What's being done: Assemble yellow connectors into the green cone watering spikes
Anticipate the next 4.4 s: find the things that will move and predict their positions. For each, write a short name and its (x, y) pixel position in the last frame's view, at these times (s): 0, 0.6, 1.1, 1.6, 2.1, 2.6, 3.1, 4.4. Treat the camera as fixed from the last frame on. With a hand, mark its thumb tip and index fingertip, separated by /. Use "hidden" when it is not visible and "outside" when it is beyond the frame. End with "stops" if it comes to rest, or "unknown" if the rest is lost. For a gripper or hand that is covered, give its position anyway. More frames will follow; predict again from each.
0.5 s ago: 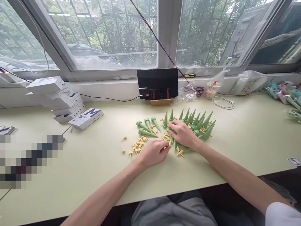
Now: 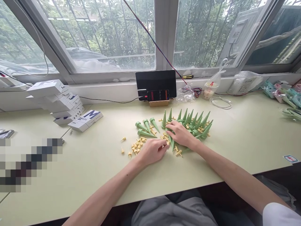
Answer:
green cone watering spike: (170, 138) (170, 138) (166, 137) (161, 139) (159, 139) (153, 138) (154, 139) (157, 141)
left hand: (167, 145)/(162, 152) (166, 145)/(162, 152) (161, 136)/(160, 134) (158, 130)/(161, 133) (161, 132)/(162, 128) (155, 127)/(154, 127) (156, 128)/(154, 128) (161, 132)/(159, 132)
right hand: (168, 131)/(165, 130) (169, 129)/(168, 131) (168, 129)/(165, 129) (165, 134)/(162, 133) (165, 134)/(162, 133) (169, 127)/(165, 127) (167, 132)/(164, 135) (166, 135)/(166, 138)

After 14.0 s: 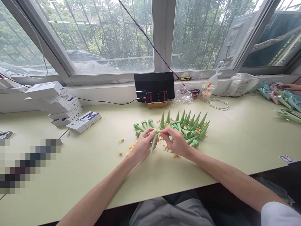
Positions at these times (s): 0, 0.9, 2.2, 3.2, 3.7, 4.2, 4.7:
right hand: (163, 135)/(161, 136) (162, 134)/(161, 136) (162, 134)/(164, 138) (162, 133)/(165, 139) (162, 134)/(167, 139) (161, 133)/(164, 139) (160, 134)/(162, 138)

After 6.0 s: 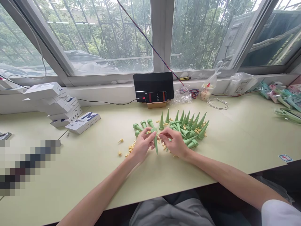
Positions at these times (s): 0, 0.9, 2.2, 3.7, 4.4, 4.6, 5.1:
right hand: (159, 135)/(161, 138) (160, 134)/(162, 137) (159, 135)/(162, 138) (160, 135)/(157, 131) (160, 135)/(158, 137) (160, 135)/(161, 141) (161, 134)/(165, 142)

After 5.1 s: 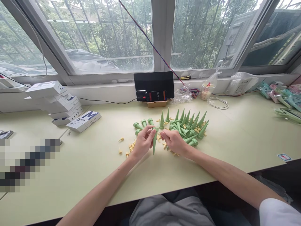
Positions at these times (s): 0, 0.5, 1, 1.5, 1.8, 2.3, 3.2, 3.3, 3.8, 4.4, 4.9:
right hand: (161, 132)/(165, 141) (160, 133)/(159, 134) (160, 134)/(161, 138) (162, 134)/(166, 139) (161, 134)/(168, 140) (160, 134)/(159, 134) (160, 133)/(158, 132) (160, 133)/(159, 133) (161, 133)/(162, 138) (160, 135)/(162, 139) (160, 135)/(167, 140)

